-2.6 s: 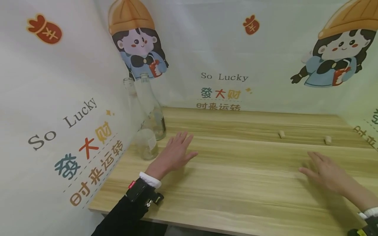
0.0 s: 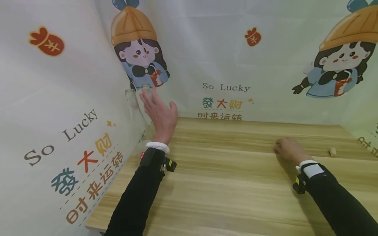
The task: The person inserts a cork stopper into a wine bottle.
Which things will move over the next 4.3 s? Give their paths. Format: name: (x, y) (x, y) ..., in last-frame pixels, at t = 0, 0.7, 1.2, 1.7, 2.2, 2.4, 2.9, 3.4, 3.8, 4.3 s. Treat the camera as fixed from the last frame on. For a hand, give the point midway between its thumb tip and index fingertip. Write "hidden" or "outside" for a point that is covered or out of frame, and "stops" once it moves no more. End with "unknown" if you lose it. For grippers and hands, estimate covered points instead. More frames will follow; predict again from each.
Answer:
clear wine bottle with black label: (149, 106) (149, 106) (149, 106) (161, 116) (172, 119) (179, 122) (196, 126) (215, 132) (229, 139) (239, 147)
tan cork stopper: hidden hidden hidden hidden hidden hidden (306, 112) (315, 111) (318, 110) (317, 108)
left hand: (161, 95) (152, 94) (148, 98) (155, 97) (165, 97) (171, 97) (190, 100) (211, 106) (226, 113) (236, 120)
right hand: (265, 145) (261, 138) (265, 135) (272, 126) (284, 117) (286, 116) (287, 113) (294, 112) (297, 110) (296, 109)

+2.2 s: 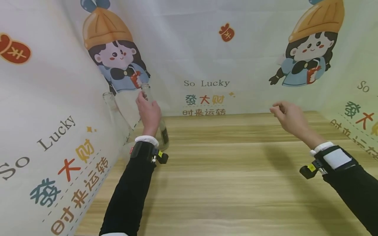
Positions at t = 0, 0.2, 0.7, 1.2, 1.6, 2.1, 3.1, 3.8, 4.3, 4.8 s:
clear wine bottle with black label: (155, 119) (163, 121) (181, 124) (199, 129) (211, 135) (220, 142) (225, 150) stops
tan cork stopper: hidden hidden (278, 102) (285, 100) (287, 98) (286, 97) (253, 85) (231, 90) (228, 95) (229, 98)
left hand: (147, 97) (153, 98) (171, 99) (191, 103) (206, 109) (215, 115) (223, 120) stops
right hand: (261, 108) (262, 107) (262, 105) (268, 103) (270, 101) (269, 99) (239, 88) (218, 91) (216, 96) (216, 99)

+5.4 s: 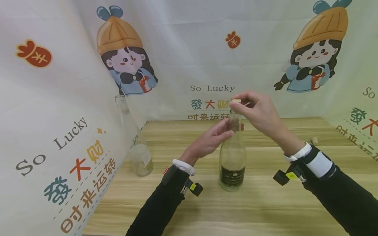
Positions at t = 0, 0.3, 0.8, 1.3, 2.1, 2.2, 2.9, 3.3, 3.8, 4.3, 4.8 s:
left hand: (228, 124) (228, 124) (227, 124) (227, 124) (229, 125) (229, 125) (225, 128) (219, 130) (204, 136) (181, 142) (173, 147)
right hand: (223, 105) (223, 104) (223, 104) (222, 106) (222, 106) (223, 106) (223, 112) (223, 121) (222, 132) (221, 140) (225, 139)

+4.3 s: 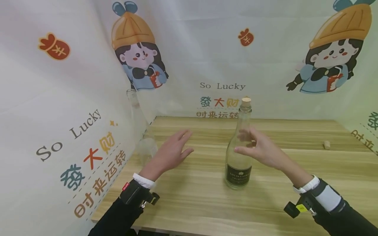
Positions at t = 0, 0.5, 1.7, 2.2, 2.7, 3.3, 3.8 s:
clear wine bottle with black label: (240, 149) (245, 145) (278, 128) (286, 122) (290, 118) (293, 114) (294, 114)
tan cork stopper: (246, 102) (251, 100) (289, 85) (298, 81) (303, 78) (308, 75) (308, 75)
left hand: (188, 139) (181, 143) (181, 144) stops
right hand: (228, 138) (233, 138) (265, 118) (274, 113) (280, 110) (285, 107) (285, 106)

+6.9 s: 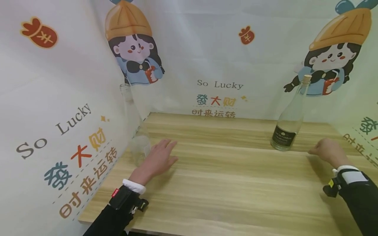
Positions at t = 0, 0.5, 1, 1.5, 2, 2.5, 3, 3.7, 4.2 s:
clear wine bottle with white label: (136, 128) (136, 128) (136, 128) (136, 128) (136, 128) (138, 130) (143, 129) (167, 129) (186, 130)
tan cork stopper: hidden hidden hidden (296, 148) (285, 151) (282, 152) (286, 148) (292, 141) (297, 134)
left hand: (174, 147) (168, 144) (153, 135) (126, 119) (124, 112) (131, 112) (137, 112) (161, 113) (181, 114)

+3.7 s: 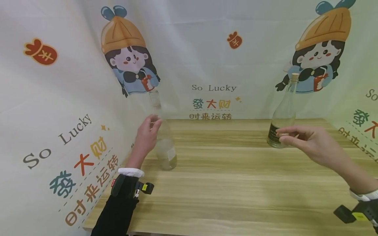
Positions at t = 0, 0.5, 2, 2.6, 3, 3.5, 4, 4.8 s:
clear wine bottle with white label: (163, 133) (181, 133) (235, 144) (239, 146) stops
tan cork stopper: (282, 137) (285, 130) (263, 88) (247, 83) (245, 87) (246, 92) stops
left hand: (158, 118) (177, 118) (230, 129) (235, 131) stops
right hand: (268, 135) (270, 127) (251, 89) (237, 83) (234, 87) (235, 92) (235, 96) (236, 97)

